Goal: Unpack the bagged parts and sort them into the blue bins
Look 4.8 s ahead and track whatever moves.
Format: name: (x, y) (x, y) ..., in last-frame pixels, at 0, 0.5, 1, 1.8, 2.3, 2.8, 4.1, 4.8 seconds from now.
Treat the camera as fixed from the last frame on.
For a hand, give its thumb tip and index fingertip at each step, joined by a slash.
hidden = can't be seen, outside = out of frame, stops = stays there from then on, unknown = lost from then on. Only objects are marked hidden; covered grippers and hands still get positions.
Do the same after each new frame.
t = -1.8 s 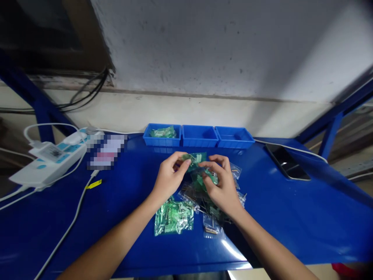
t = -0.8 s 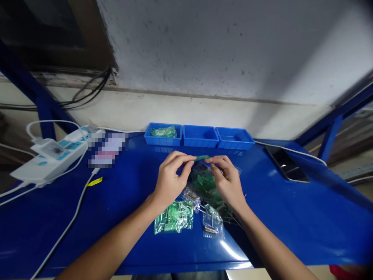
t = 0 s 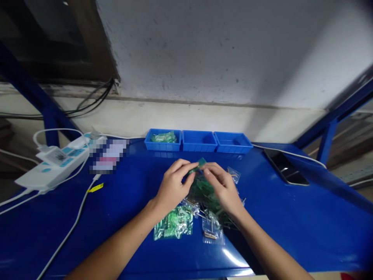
green parts bag: (200, 164) (195, 165) (202, 169) (191, 172) (203, 166) (194, 171) (205, 182) (185, 175)
green parts bag: (171, 224) (171, 224) (171, 224) (171, 224) (171, 224) (171, 224) (191, 209) (175, 188)
pile of loose metal nails: (223, 218) (223, 218) (223, 218) (223, 218) (223, 218) (223, 218) (230, 216) (201, 201)
left hand: (193, 172)/(199, 166) (188, 161)/(194, 170) (196, 177)/(200, 175) (189, 164)/(191, 172) (197, 177)/(204, 168) (190, 162)/(195, 170) (197, 229)/(200, 185) (185, 188)/(185, 167)

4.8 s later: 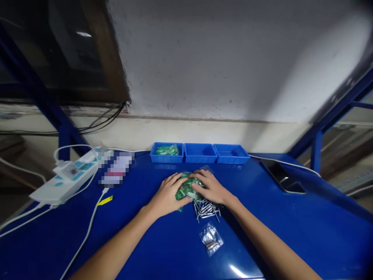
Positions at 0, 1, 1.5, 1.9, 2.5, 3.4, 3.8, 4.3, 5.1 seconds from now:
green parts bag: (189, 185) (192, 183) (197, 185) (193, 186) (196, 183) (195, 185) (193, 186) (196, 182) (193, 182)
green parts bag: (181, 198) (181, 198) (175, 204) stops
left hand: (190, 199)/(189, 178) (190, 204)/(190, 180) (190, 185)/(190, 189) (189, 184)/(191, 183) (189, 191)/(198, 193) (189, 189)/(194, 191) (184, 180)/(190, 185) (191, 191)/(196, 192) (188, 186)/(189, 182)
right hand: (193, 187)/(189, 177) (199, 191)/(202, 188) (204, 180)/(209, 183) (196, 196)/(196, 197) (202, 184)/(204, 174) (205, 179)/(199, 187) (203, 186)/(201, 187) (205, 180)/(202, 190) (200, 184)/(195, 188)

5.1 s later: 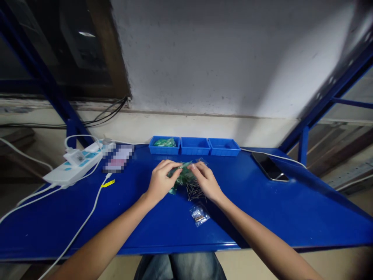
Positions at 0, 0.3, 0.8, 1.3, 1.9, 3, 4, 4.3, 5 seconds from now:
green parts bag: (186, 169) (189, 159) (168, 142) (165, 142) (165, 142) hidden hidden hidden hidden
green parts bag: hidden hidden (176, 177) (178, 168) (179, 168) (226, 117) (197, 119) stops
left hand: (180, 170)/(182, 167) (177, 170)/(183, 163) (166, 172)/(169, 165) (165, 163)/(171, 164) (173, 162)/(178, 168) (196, 215)/(201, 213) (188, 124)/(194, 120) (182, 121)/(189, 122) (188, 125)/(192, 126)
right hand: (190, 167)/(186, 172) (191, 158)/(189, 158) (176, 140)/(171, 134) (188, 160)/(178, 167) (187, 169)/(180, 168) (226, 112)/(230, 111) (208, 119)/(202, 123) (202, 123)/(198, 121) (199, 122)/(195, 123)

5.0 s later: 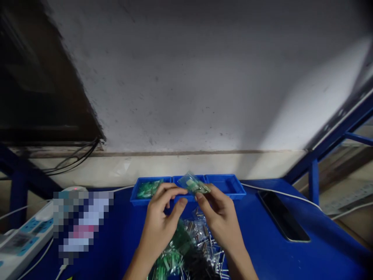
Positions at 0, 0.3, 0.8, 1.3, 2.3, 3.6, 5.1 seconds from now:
green parts bag: (194, 184) (186, 194) (184, 194) (140, 180) (154, 187) hidden hidden
green parts bag: (182, 235) (182, 235) (182, 235) (182, 235) (173, 229) (197, 196) (147, 184)
left hand: (182, 198)/(188, 197) (173, 191)/(179, 191) (177, 195)/(186, 193) (136, 182)/(137, 177) (169, 197)/(172, 190) (188, 219)/(191, 220) (143, 180)/(143, 177)
right hand: (198, 194)/(193, 194) (203, 203)/(187, 192) (197, 199)/(185, 189) (198, 197)/(187, 184) (173, 230)/(174, 219) (204, 201)/(205, 188) (188, 209)/(181, 185)

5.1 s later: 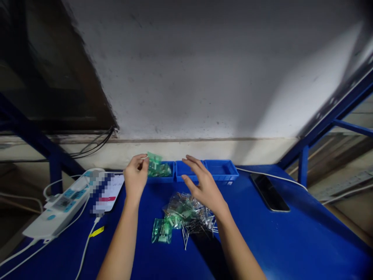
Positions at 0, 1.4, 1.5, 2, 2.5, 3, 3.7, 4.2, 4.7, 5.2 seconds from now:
green parts bag: (154, 164) (159, 171) stops
clear bag of metal parts: (175, 202) (173, 199) (174, 199) (169, 195) (180, 195) (207, 169) (184, 172) stops
clear bag of metal parts: hidden hidden hidden hidden hidden (183, 201) (177, 201) (173, 204) stops
left hand: (151, 159)/(151, 158) (167, 203)/(169, 204) (168, 203)/(171, 203) (162, 199)/(162, 197) (166, 195)/(167, 187) (168, 191)/(167, 184) (168, 209)/(167, 201) (167, 202)/(168, 203) stops
right hand: (185, 176)/(181, 160) (174, 198)/(174, 191) (176, 197)/(177, 189) (176, 204)/(171, 200) (181, 194)/(186, 187) (209, 177)/(207, 175) (189, 192)/(186, 192) (179, 197)/(176, 196) (178, 201)/(179, 193) (176, 207)/(171, 203)

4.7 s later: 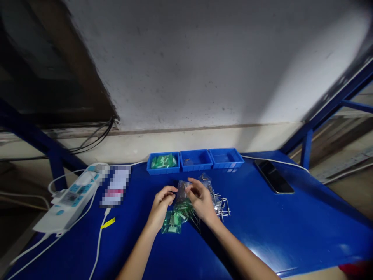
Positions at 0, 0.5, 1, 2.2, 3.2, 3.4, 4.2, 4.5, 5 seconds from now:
green parts bag: (184, 211) (184, 211) (184, 211) (183, 193) (190, 190) (194, 165) (163, 164) stops
green parts bag: (173, 222) (173, 222) (173, 222) (173, 222) (173, 222) (173, 222) (168, 205) (171, 191) (182, 192)
clear bag of metal parts: (183, 191) (181, 191) (193, 181) (194, 161) stops
left hand: (175, 194)/(177, 193) (176, 192)/(177, 191) (181, 199)/(182, 191) (176, 198)/(181, 199) (179, 201)/(185, 193) (171, 214)/(173, 200) (165, 202)/(167, 199) (167, 189)/(165, 190) (178, 196)/(177, 194)
right hand: (187, 189)/(187, 181) (186, 194)/(180, 191) (200, 176)/(200, 177) (188, 192)/(188, 188) (194, 188)/(192, 189) (194, 168)/(194, 165) (171, 162)/(174, 160) (177, 192)/(177, 191) (188, 192)/(185, 190)

